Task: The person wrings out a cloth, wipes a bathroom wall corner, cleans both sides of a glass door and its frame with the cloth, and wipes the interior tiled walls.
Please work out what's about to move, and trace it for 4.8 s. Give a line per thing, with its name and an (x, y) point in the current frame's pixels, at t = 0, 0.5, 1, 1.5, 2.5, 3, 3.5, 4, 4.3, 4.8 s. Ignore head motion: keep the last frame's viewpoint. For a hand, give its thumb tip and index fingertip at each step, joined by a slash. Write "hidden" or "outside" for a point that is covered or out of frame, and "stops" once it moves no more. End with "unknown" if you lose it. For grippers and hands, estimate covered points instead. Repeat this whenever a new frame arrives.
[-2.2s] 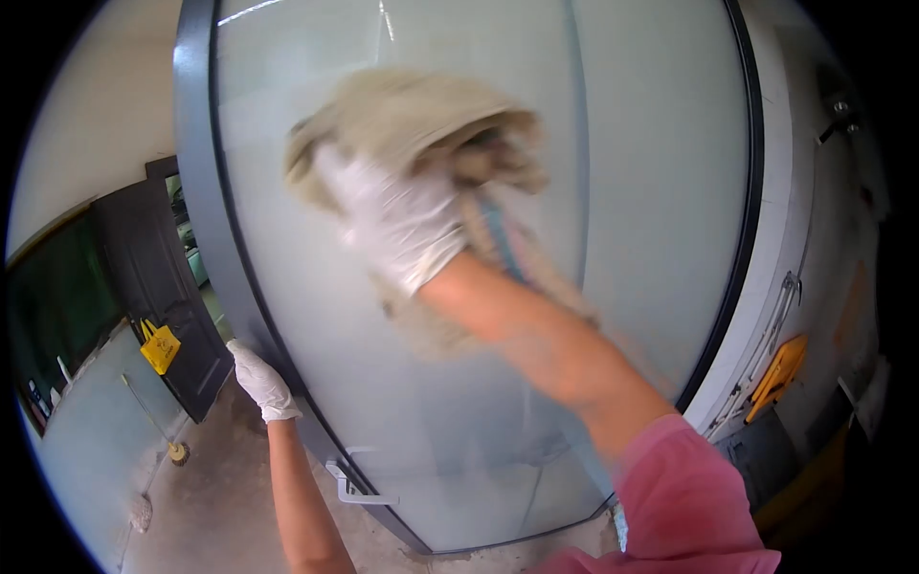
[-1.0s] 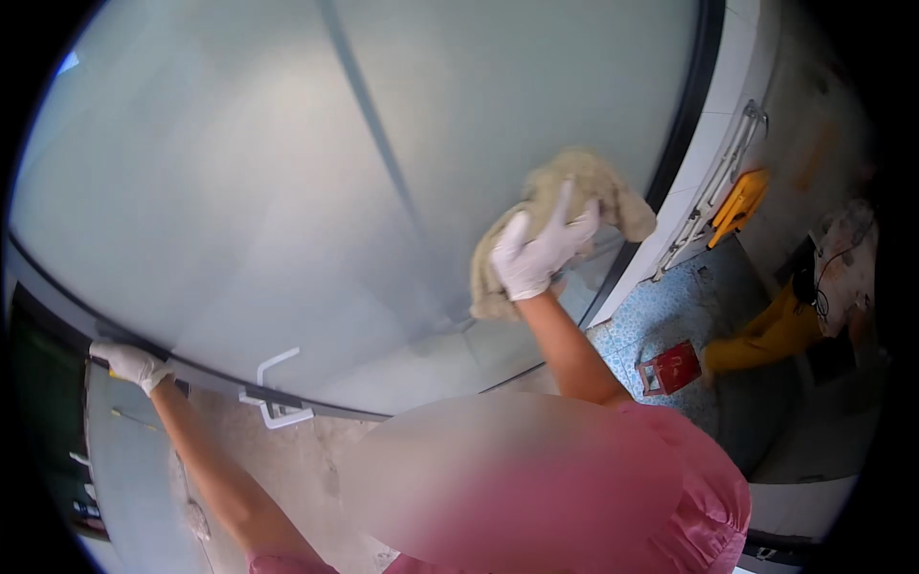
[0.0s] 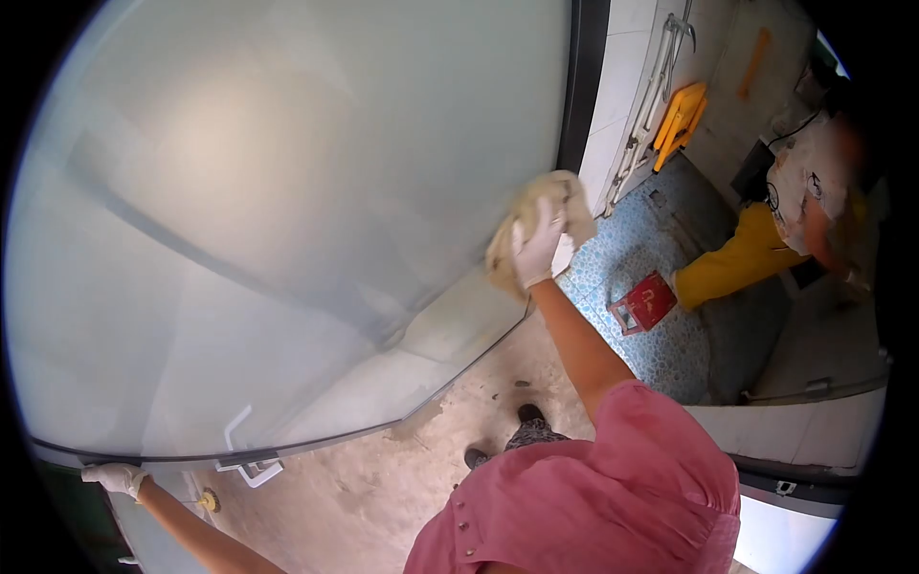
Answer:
beige cleaning cloth: (540, 227) (481, 291) (254, 423) (283, 453) (166, 503) (259, 493) (373, 454) (486, 453) (512, 396) (575, 230)
left hand: (80, 468)/(92, 454) (83, 470)/(84, 459) (83, 475)/(96, 452) (84, 472)/(97, 447) (102, 502)/(103, 458) (108, 494)/(113, 452) (426, 492)/(391, 453) (495, 473)/(494, 445) (340, 462)/(314, 446) (165, 518)/(161, 504)
right hand: (505, 233)/(528, 206) (492, 254)/(509, 249) (255, 441)/(231, 436) (277, 459)/(268, 453) (157, 496)/(145, 503) (266, 489)/(250, 481) (371, 474)/(364, 427) (505, 467)/(475, 422) (575, 372)/(547, 335) (531, 261)/(556, 216)

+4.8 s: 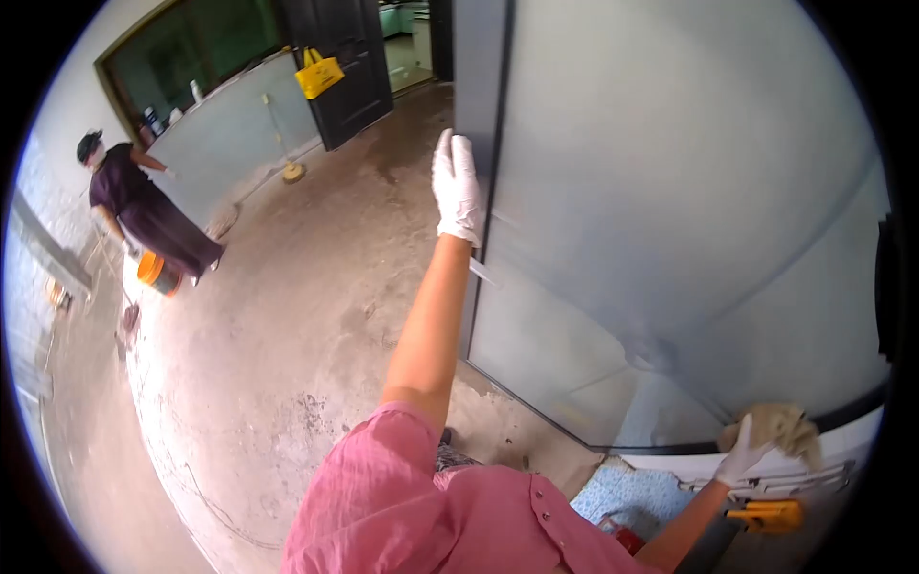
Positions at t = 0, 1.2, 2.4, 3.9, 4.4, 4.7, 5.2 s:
beige cleaning cloth: (773, 430) (532, 303) (707, 340) hidden hidden hidden (591, 163)
left hand: (465, 141)/(455, 133) (495, 164)/(463, 141) (492, 166)/(458, 141) unknown
right hand: (754, 417)/(772, 418) (549, 315)/(562, 287) (761, 335)/(760, 319) unknown

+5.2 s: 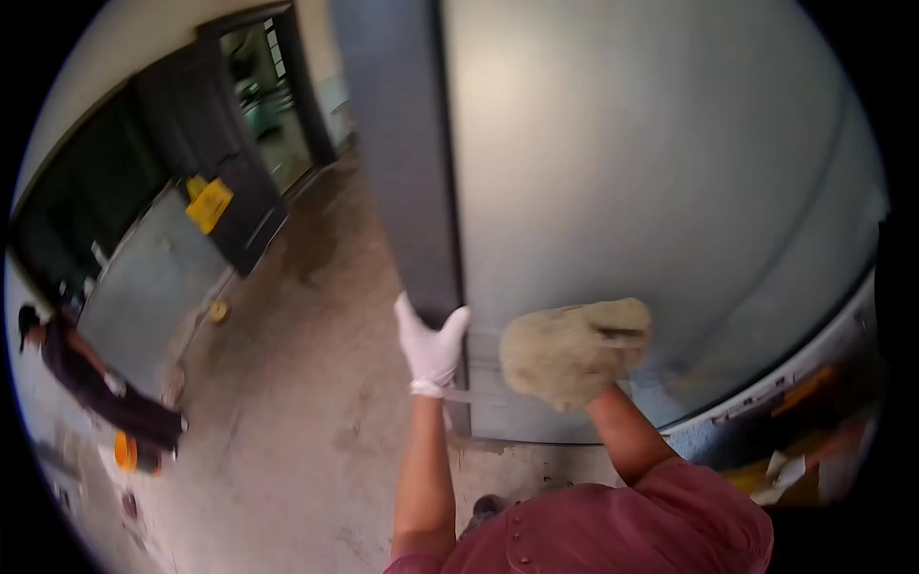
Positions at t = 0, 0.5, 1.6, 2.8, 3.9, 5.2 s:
beige cleaning cloth: (574, 352) (696, 81) hidden (692, 539) outside outside
left hand: (463, 310)/(422, 287) (426, 315)/(401, 297) (671, 197)/(624, 196) (584, 209)/(535, 215) (590, 243)/(541, 237) (634, 505)/(636, 486)
right hand: (505, 353)/(473, 346) (649, 135)/(624, 100) unknown

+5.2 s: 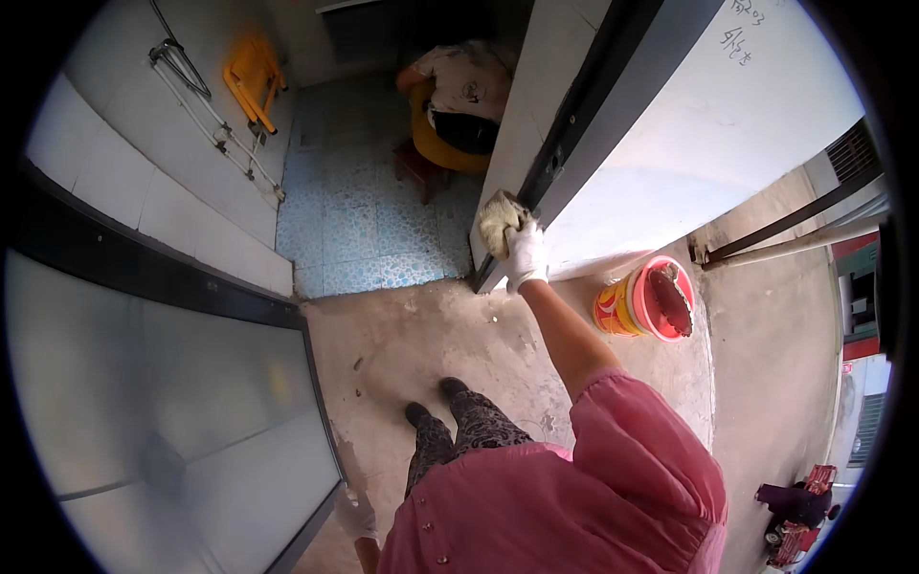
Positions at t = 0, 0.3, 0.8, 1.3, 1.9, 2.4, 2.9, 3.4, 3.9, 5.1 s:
beige cleaning cloth: (501, 224) (497, 346) (592, 225) hidden (499, 380) (536, 368) (520, 356) (325, 259) (236, 206) (97, 125)
right hand: (511, 252)/(510, 236) (496, 336)/(509, 329) unknown

